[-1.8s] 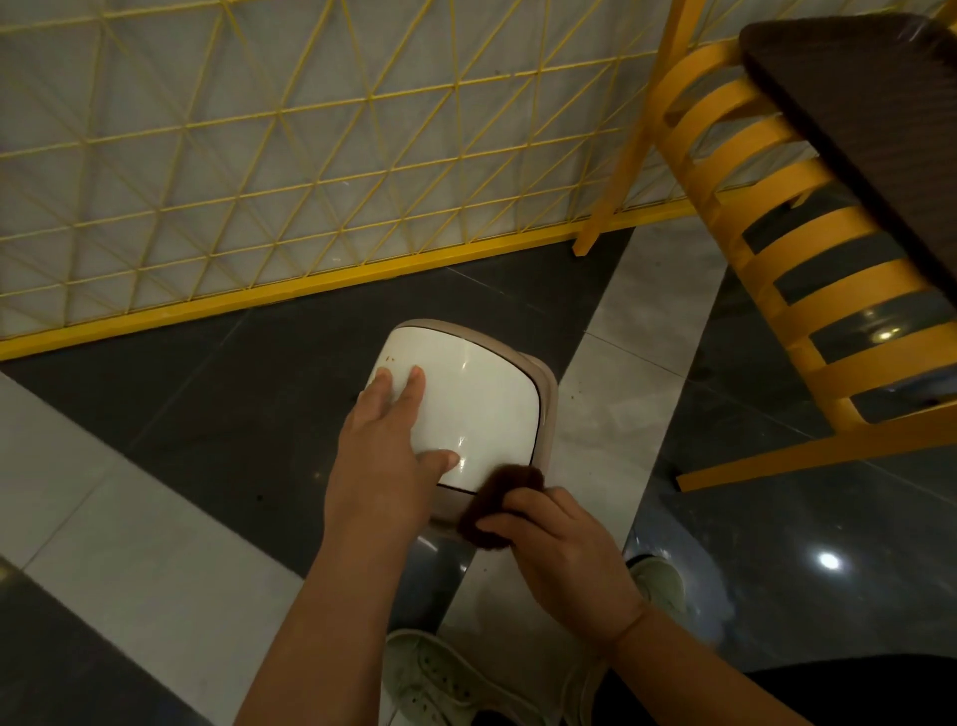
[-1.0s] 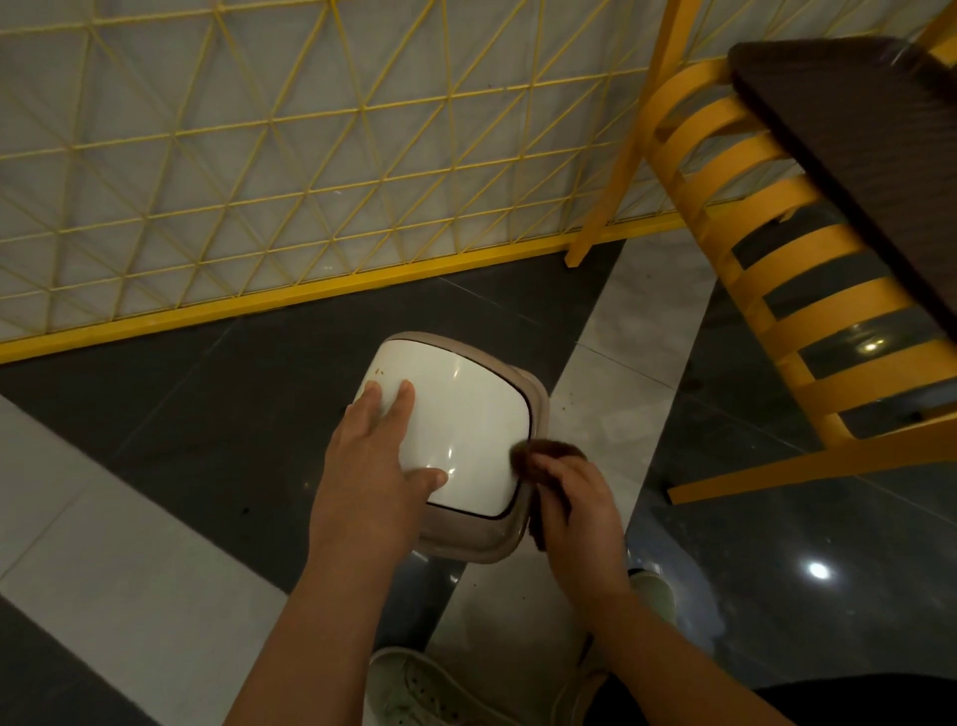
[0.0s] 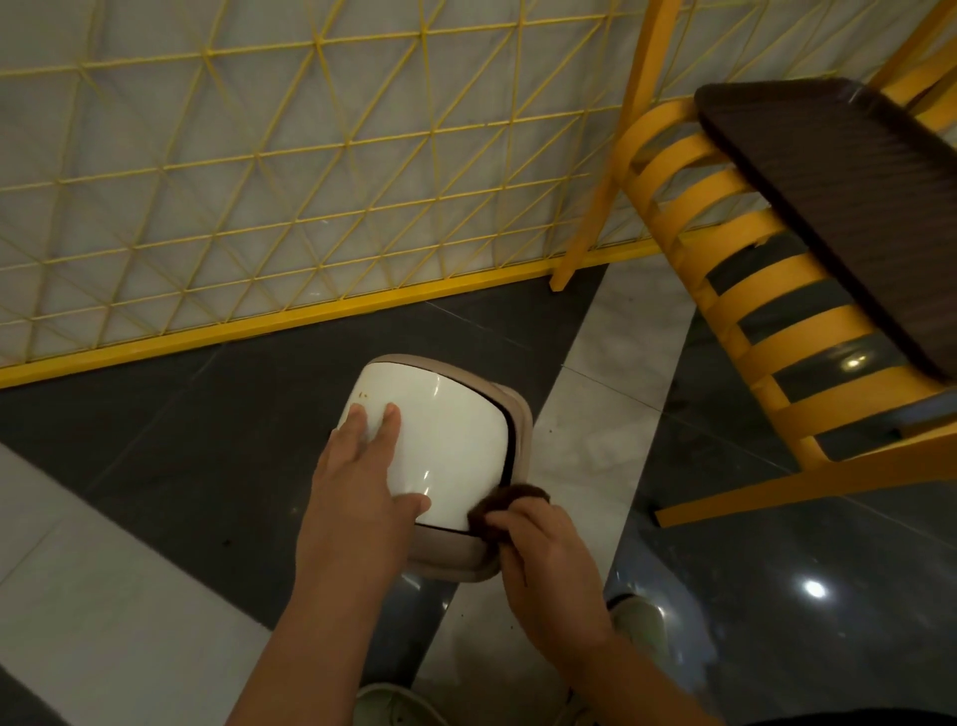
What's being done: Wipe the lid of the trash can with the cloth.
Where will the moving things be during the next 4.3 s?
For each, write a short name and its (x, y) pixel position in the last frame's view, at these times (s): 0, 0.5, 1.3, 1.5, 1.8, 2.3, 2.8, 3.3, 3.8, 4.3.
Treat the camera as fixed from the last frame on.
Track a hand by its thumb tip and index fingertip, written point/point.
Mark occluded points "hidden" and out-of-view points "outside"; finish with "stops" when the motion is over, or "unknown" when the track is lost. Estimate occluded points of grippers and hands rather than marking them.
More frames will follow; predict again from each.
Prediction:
small trash can with white swing lid: (434, 461) (427, 462) (406, 485) (400, 515) (370, 545) (349, 553) (351, 549) (362, 548) (350, 568) (360, 560)
dark brown cloth: (505, 509) (478, 406) (476, 383) (503, 451) (503, 551) (403, 477) (415, 453) (420, 434) (339, 482) (361, 486)
left hand: (421, 488)/(381, 394) (423, 488)/(385, 394) (384, 504)/(246, 408) (359, 523)/(241, 442) (323, 510)/(260, 440) (410, 551)/(263, 438) (389, 547)/(283, 428) (381, 546)/(219, 447) (405, 564)/(282, 448) (409, 564)/(287, 445)
right hand: (496, 540)/(482, 522) (483, 427)/(469, 401) (442, 384)/(463, 381) (454, 437)/(477, 435) (486, 519)/(474, 504) (434, 548)/(393, 507) (430, 512)/(404, 478) (425, 440)/(406, 424) (382, 574)/(330, 535) (393, 561)/(347, 532)

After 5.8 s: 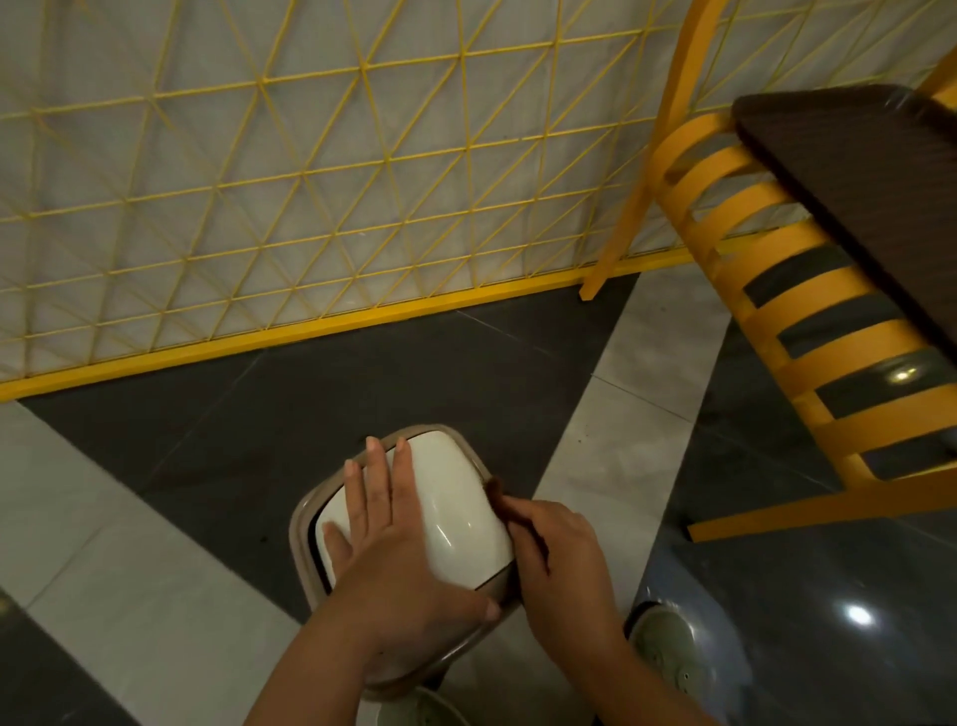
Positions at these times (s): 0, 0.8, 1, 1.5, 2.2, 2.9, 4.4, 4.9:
small trash can with white swing lid: (407, 551) (404, 555) (401, 544) (390, 545) (392, 541) (392, 544) (397, 533) (374, 573)
dark brown cloth: (499, 501) (443, 445) (492, 491) (466, 454) (455, 436) (459, 437) (500, 622) (512, 518)
left hand: (509, 599)/(393, 436) (509, 581)/(390, 437) (493, 529)/(398, 426) (442, 488)/(418, 422) (442, 485)/(415, 424) (443, 483)/(417, 428) (440, 458)/(406, 407) (387, 474)/(342, 430)
right hand: (510, 516)/(489, 490) (459, 447)/(436, 434) (495, 485)/(479, 466) (475, 468)/(464, 439) (467, 434)/(452, 433) (466, 433)/(449, 420) (492, 628)/(485, 578) (512, 497)/(507, 463)

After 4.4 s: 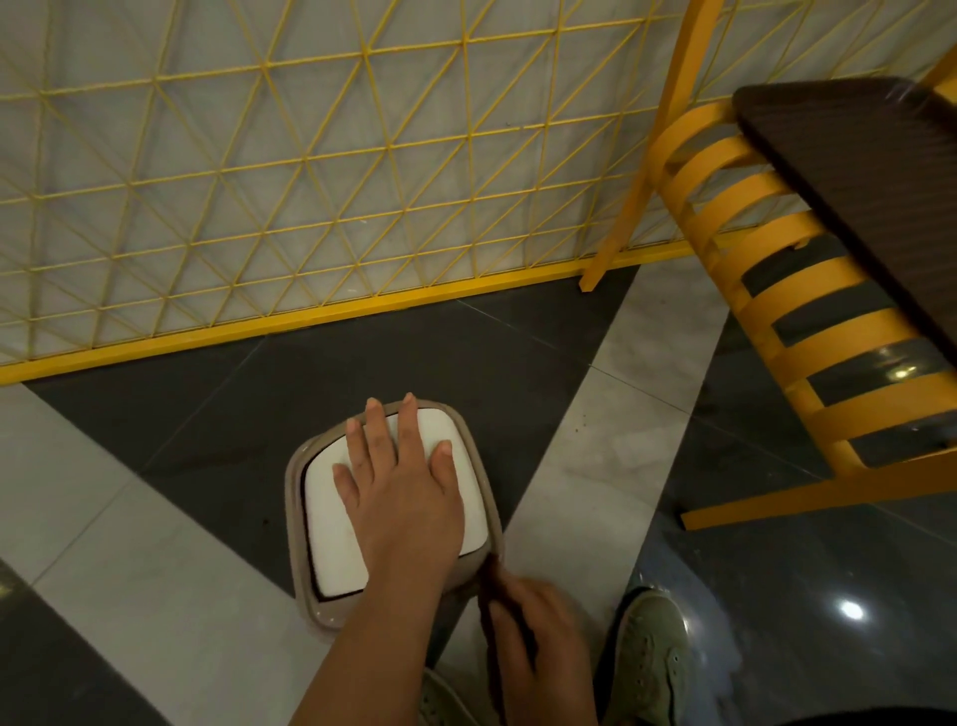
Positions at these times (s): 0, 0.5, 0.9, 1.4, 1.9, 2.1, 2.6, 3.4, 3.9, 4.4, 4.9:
small trash can with white swing lid: (393, 512) (372, 550) (403, 569) (473, 560) (482, 553) (485, 529) (468, 437) (469, 440) stops
dark brown cloth: (493, 599) (506, 499) (446, 444) (496, 430) (505, 575) (564, 469) (509, 346) (416, 367) (477, 342) (443, 451) (523, 484)
left hand: (437, 440)/(404, 391) (384, 454)/(341, 413) (332, 468)/(299, 453) (390, 465)/(396, 458) (398, 464)/(396, 445) (382, 451)/(366, 425) (452, 473)/(377, 366) (444, 476)/(379, 369) (395, 383)/(395, 341) (416, 373)/(437, 355) (413, 373)/(434, 354)
right hand: (486, 605)/(479, 556) (506, 479)/(502, 445) (464, 454)/(447, 425) (507, 459)/(489, 431) (510, 604)/(483, 579) (566, 502)/(553, 459) (520, 380)/(515, 305) (423, 429)/(398, 400) (476, 371)/(455, 330) (475, 528)/(428, 488) (545, 540)/(512, 514)

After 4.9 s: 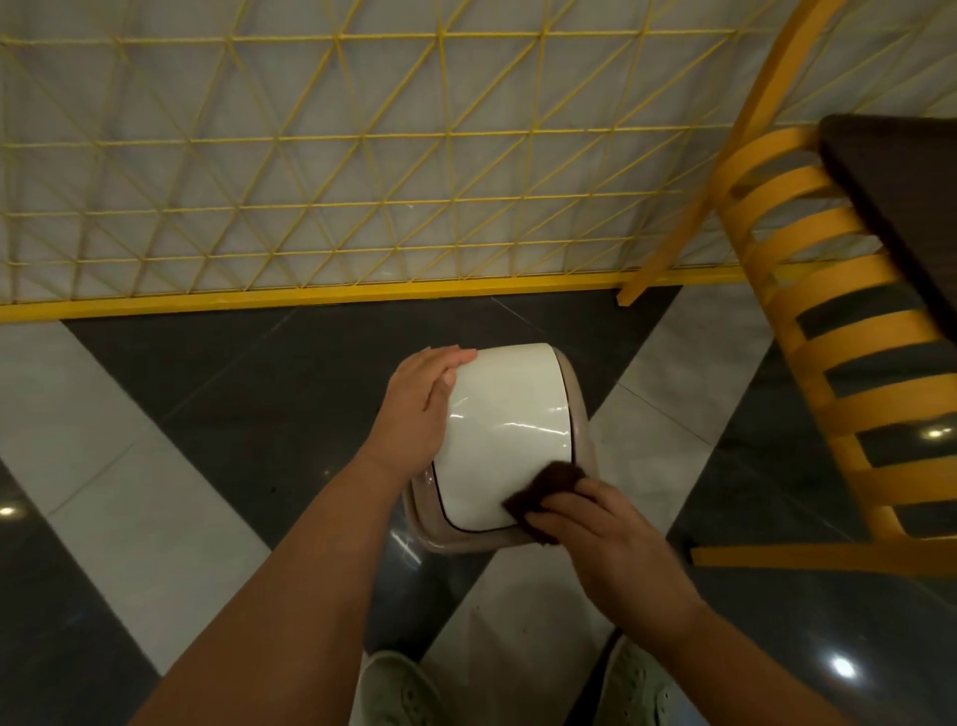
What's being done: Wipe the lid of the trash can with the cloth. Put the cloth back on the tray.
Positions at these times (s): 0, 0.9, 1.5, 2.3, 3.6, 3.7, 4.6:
dark brown cloth: (544, 497) (571, 428) (508, 544) (498, 460) (816, 299) (933, 262) outside
left hand: (448, 368)/(471, 351) (449, 369)/(471, 352) (450, 370)/(471, 354) (478, 412)/(508, 413) (769, 254)/(784, 224) (902, 221)/(896, 181) outside
right hand: (560, 558)/(529, 525) (567, 481)/(551, 431) (510, 582)/(479, 547) (574, 434)/(580, 369) (880, 279)/(884, 275) outside outside

